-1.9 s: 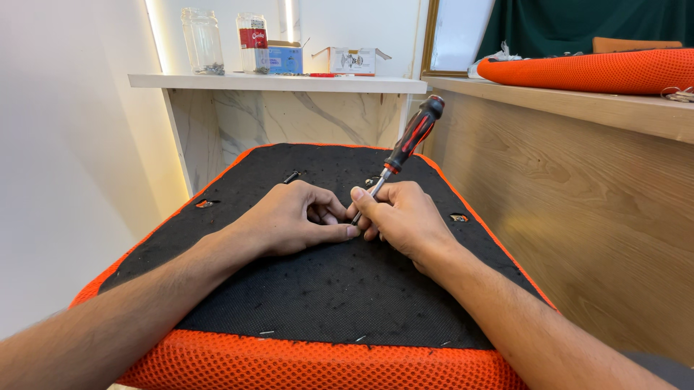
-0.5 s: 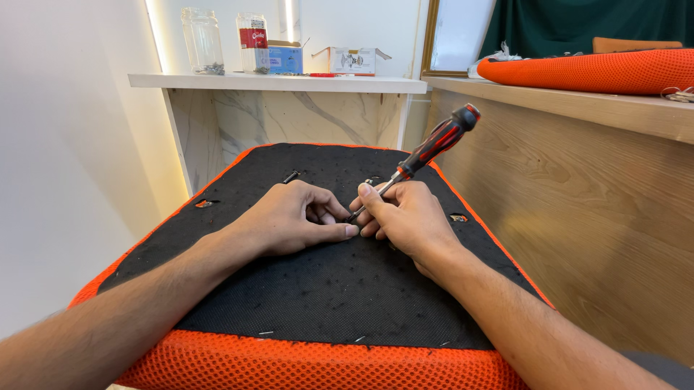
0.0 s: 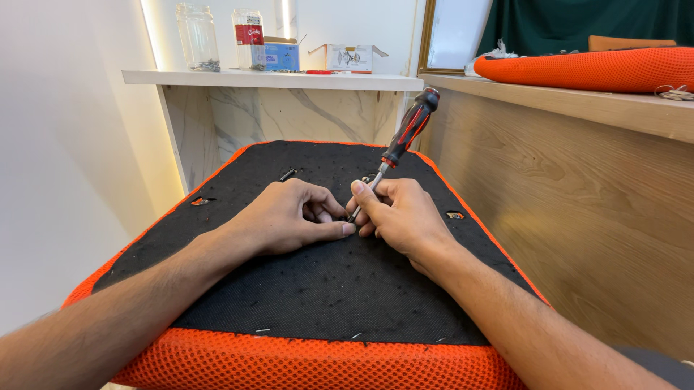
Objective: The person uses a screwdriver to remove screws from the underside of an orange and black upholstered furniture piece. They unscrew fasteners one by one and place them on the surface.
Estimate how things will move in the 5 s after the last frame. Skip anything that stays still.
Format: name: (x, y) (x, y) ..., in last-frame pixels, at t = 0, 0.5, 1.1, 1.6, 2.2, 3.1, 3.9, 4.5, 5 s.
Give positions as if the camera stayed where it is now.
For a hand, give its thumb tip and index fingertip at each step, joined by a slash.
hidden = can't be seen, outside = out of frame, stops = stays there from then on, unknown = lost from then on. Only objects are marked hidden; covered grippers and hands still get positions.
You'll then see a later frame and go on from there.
red and black screwdriver: (396, 151) (408, 160) (408, 157) (398, 144) (394, 140) (394, 135) (409, 150) (407, 149) (395, 149)

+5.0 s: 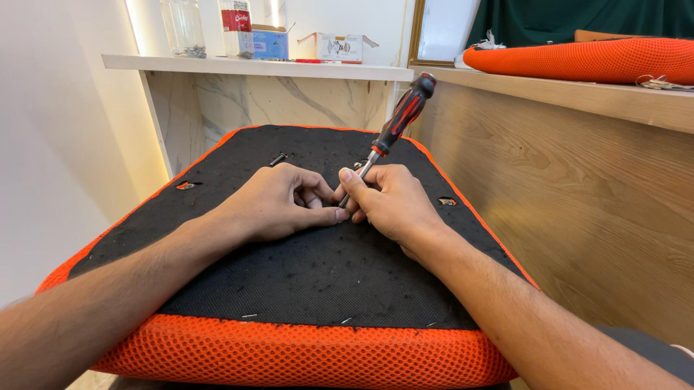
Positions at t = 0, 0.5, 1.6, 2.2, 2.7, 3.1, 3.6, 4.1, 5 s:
red and black screwdriver: (387, 139) (402, 144) (387, 139) (420, 141) (482, 158) (493, 158) (501, 165) (435, 145) (319, 138)
left hand: (339, 219)/(330, 209) (340, 219)/(329, 210) (342, 219)/(328, 212) (364, 220)/(356, 213) (406, 233)/(398, 222) (418, 235)/(405, 226) (423, 237)/(409, 226) (378, 224)/(363, 218) (278, 211)/(262, 210)
right hand: (342, 172)/(341, 200) (347, 170)/(341, 195) (344, 172)/(344, 200) (370, 171)/(369, 199) (419, 180)/(413, 207) (436, 182)/(430, 213) (437, 183)/(427, 209) (387, 174)/(384, 205) (277, 161)/(277, 189)

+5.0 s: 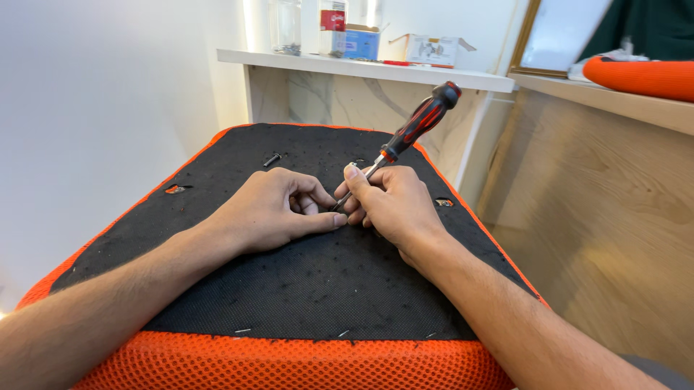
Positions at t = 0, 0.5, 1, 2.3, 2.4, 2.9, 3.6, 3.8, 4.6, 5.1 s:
red and black screwdriver: (397, 145) (367, 138) (355, 133) (341, 130) (336, 130) (310, 129) (300, 130) (287, 131) stops
left hand: (340, 222)/(324, 218) (321, 218)/(300, 217) (327, 217)/(303, 215) (321, 213)/(296, 209) (319, 212)/(291, 215) (312, 212)/(280, 221) (310, 210)/(278, 219) (311, 210)/(280, 220) (318, 207)/(284, 217) (313, 210)/(281, 223)
right hand: (346, 167)/(343, 197) (321, 164)/(318, 194) (322, 167)/(318, 198) (310, 157)/(304, 188) (306, 160)/(301, 191) (291, 163)/(287, 193) (284, 163)/(280, 193) (279, 168)/(279, 201) (286, 160)/(281, 193) (285, 159)/(281, 193)

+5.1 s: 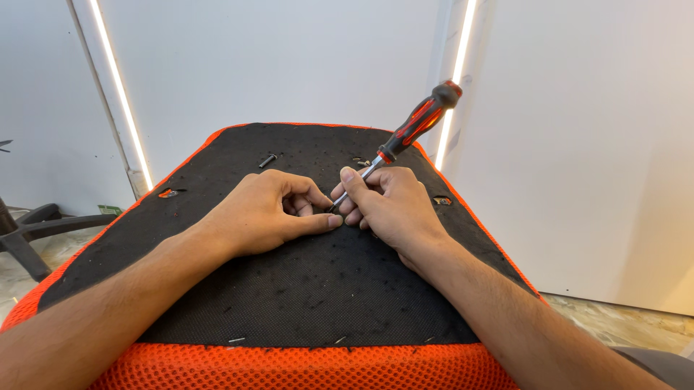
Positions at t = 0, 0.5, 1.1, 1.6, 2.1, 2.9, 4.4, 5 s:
red and black screwdriver: (395, 146) (382, 144) (382, 143) (386, 146) (380, 145) (382, 150) stops

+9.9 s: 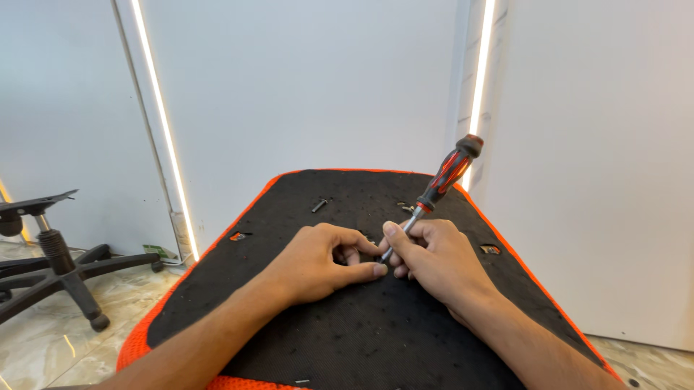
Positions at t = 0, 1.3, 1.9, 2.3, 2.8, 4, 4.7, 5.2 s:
red and black screwdriver: (432, 196) (439, 212) (446, 213) (442, 213) (443, 211) (441, 212) (429, 205) (437, 211)

